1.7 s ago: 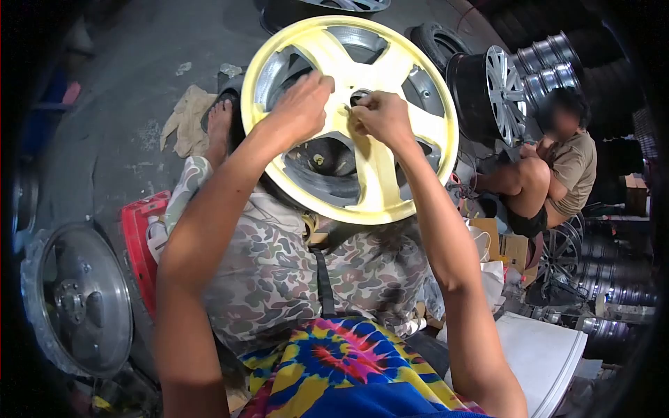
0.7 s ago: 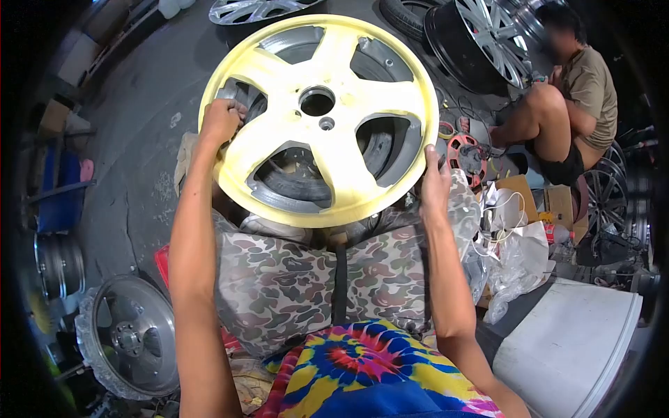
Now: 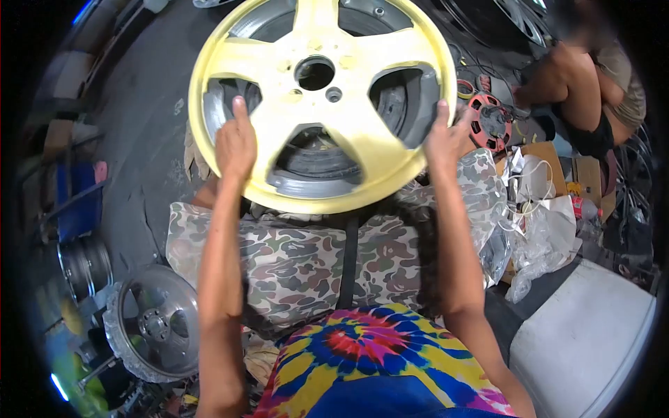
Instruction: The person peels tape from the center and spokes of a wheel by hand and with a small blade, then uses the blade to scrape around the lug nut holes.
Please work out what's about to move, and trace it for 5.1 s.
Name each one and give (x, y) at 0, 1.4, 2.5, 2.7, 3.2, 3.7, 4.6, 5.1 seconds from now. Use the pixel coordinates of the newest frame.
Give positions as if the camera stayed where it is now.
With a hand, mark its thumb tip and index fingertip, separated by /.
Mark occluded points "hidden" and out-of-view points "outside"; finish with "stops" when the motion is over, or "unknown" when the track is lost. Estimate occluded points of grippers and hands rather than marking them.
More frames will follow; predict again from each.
yellow masked five-spoke wheel: (319, 92) (342, 130) (339, 131) (340, 132) (343, 132) (366, 134) (365, 128) (364, 127)
small blade with yellow handle: (389, 155) (375, 172) (373, 172) (373, 175) (373, 190) (364, 183) (345, 167) (348, 170)
left hand: (240, 99)/(248, 136) (236, 68)/(230, 57) (243, 73)/(242, 77) (244, 74)/(242, 77) (237, 71)/(227, 65) (363, 193)/(359, 188) (352, 168)/(342, 167) (355, 169)/(344, 174)
right hand: (445, 99)/(448, 107) (411, 179)/(406, 163) (373, 174)/(373, 162) (377, 174)/(379, 160) (372, 174)/(379, 165) (367, 206)/(372, 192) (391, 200)/(388, 193) (388, 198)/(385, 193)

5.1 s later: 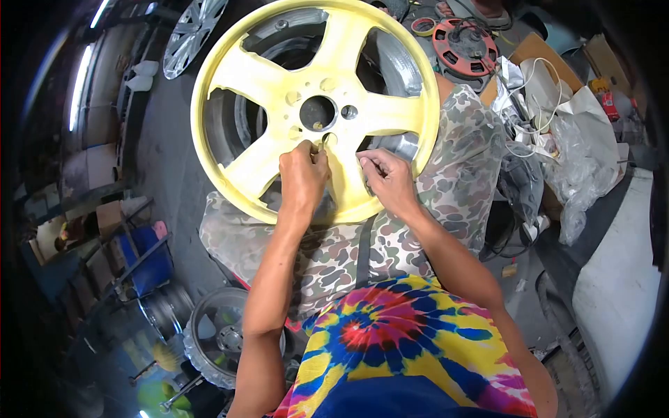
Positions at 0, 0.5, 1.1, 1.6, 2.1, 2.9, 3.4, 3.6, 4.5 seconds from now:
yellow masked five-spoke wheel: (317, 110) (311, 115) (304, 120) (300, 124) (303, 122) (306, 118) (307, 115) (306, 115) (292, 124)
small blade with yellow handle: (318, 150) (327, 155) (339, 162) (340, 160) (339, 159) (341, 155) (344, 150) (348, 144) (320, 135)
left hand: (322, 147)/(317, 155) (323, 156)/(320, 163) (318, 178)/(315, 166) (309, 174)/(309, 165) (308, 164)/(309, 154) (310, 158)/(331, 145) (317, 155)/(330, 142) (327, 143)/(330, 136) (219, 132)/(227, 131)
right hand: (364, 161)/(361, 158) (333, 185)/(332, 164) (340, 167)/(339, 154) (341, 167)/(337, 151) (342, 169)/(335, 153) (352, 163)/(341, 152) (359, 154)/(343, 148) (363, 152)/(351, 143) (324, 134)/(319, 128)

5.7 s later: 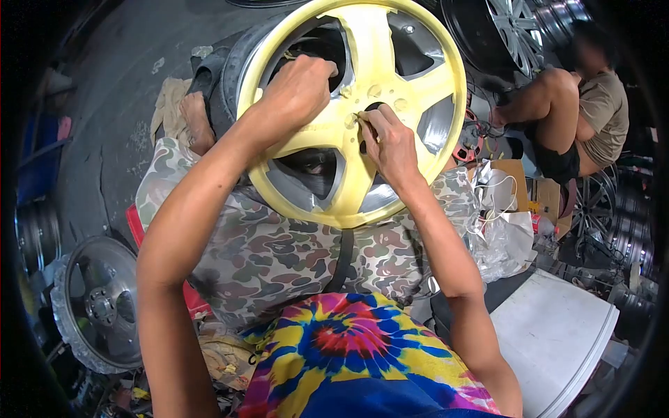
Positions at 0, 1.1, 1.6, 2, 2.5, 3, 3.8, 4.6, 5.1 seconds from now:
yellow masked five-spoke wheel: (355, 110) (358, 112) (360, 113) (358, 110) (357, 114) (341, 116) (347, 126) stops
small blade with yellow handle: (362, 121) (362, 131) (413, 153) (459, 151) (456, 157) (452, 81) (368, 181) (357, 187) (354, 182)
left hand: (322, 81)/(325, 74) (344, 101)/(325, 87) (352, 131)/(326, 102) (358, 126)/(321, 98) (340, 136)/(292, 122) (326, 164)/(302, 179) (315, 121)/(301, 113) (309, 119)/(300, 103) (310, 123)/(299, 110)
right hand: (363, 127)/(361, 117) (363, 134)/(363, 123) (418, 138)/(418, 136) (452, 146)/(467, 149) (444, 148)/(450, 152) (442, 73)/(451, 78) (374, 192)/(373, 173) (355, 179)/(357, 174) (350, 182)/(355, 172)

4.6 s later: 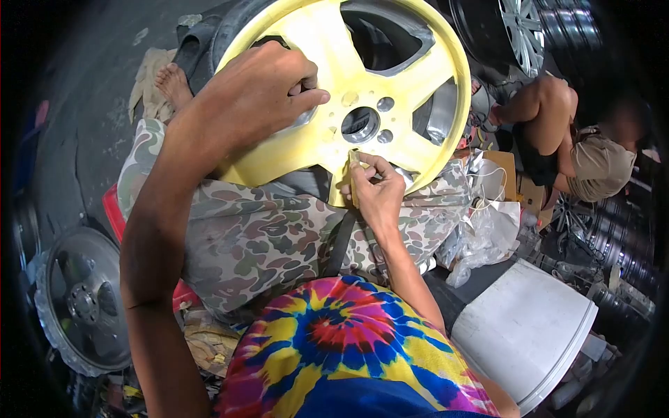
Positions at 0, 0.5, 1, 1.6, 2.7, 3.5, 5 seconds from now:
small blade with yellow handle: (353, 172) (351, 168) (353, 167) (361, 179) (383, 158) (369, 155) (358, 193)
left hand: (313, 98)/(303, 78) (313, 103)/(300, 86) (305, 101)/(290, 92) (344, 147)/(333, 133) (356, 158)/(345, 153) (355, 158)/(339, 155) (371, 150)/(357, 148)
right hand: (353, 165)/(353, 158) (347, 167)/(352, 157) (354, 173)/(356, 160) (358, 177)/(358, 167) (388, 168)/(384, 156) (373, 162)/(368, 149) (357, 171)/(359, 167)

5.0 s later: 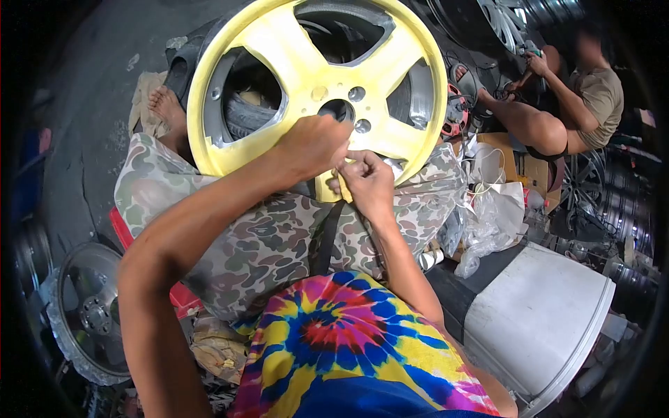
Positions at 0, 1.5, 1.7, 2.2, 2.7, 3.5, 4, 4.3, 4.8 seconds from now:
small blade with yellow handle: (343, 185) (314, 123) (313, 122) (319, 128) (324, 133) (320, 145) (365, 160) (447, 145) (437, 146)
left hand: (348, 140)/(334, 140) (259, 87)/(263, 80) (255, 94)/(260, 87) (307, 134)/(280, 112) (316, 137)/(279, 118) (310, 134)/(277, 115) (306, 133)/(276, 118) (308, 128)/(279, 119) (304, 133)/(267, 128)
right hand: (340, 163)/(342, 159) (322, 135)/(325, 130) (321, 134)/(322, 127) (325, 135)/(319, 123) (322, 134)/(320, 125) (322, 145)/(324, 138) (365, 138)/(367, 129) (444, 135)/(446, 136) (429, 134)/(434, 130)

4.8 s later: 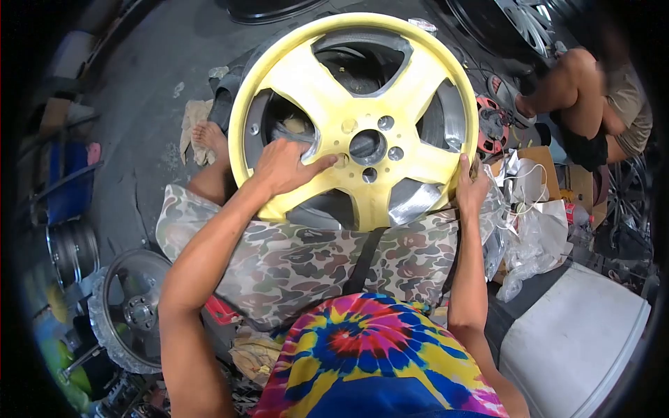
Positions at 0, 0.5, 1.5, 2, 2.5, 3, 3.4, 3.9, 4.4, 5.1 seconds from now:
yellow masked five-spoke wheel: (358, 134) (347, 133) (338, 131) (324, 134) (325, 135) stops
small blade with yellow handle: (474, 167) (482, 150) (421, 36) (377, 175) (378, 177) (373, 179) (372, 181) (369, 191) (371, 181) (368, 190)
left hand: (338, 164)/(305, 158) (321, 165)/(293, 176) (361, 187)/(349, 195) (342, 155)/(332, 152) (335, 147)/(327, 138) (336, 148)/(325, 142) (337, 150)/(327, 142) (338, 150)/(327, 143) (334, 147)/(323, 141) (332, 159)/(328, 151)
right hand: (464, 156)/(471, 151) (468, 137)/(470, 142) (398, 35)/(420, 16) (377, 179)/(372, 164) (374, 179)/(368, 164) (372, 185)/(370, 173) (372, 185)/(375, 172) (367, 185)/(371, 176) (371, 187)/(376, 174) (367, 185)/(371, 177)

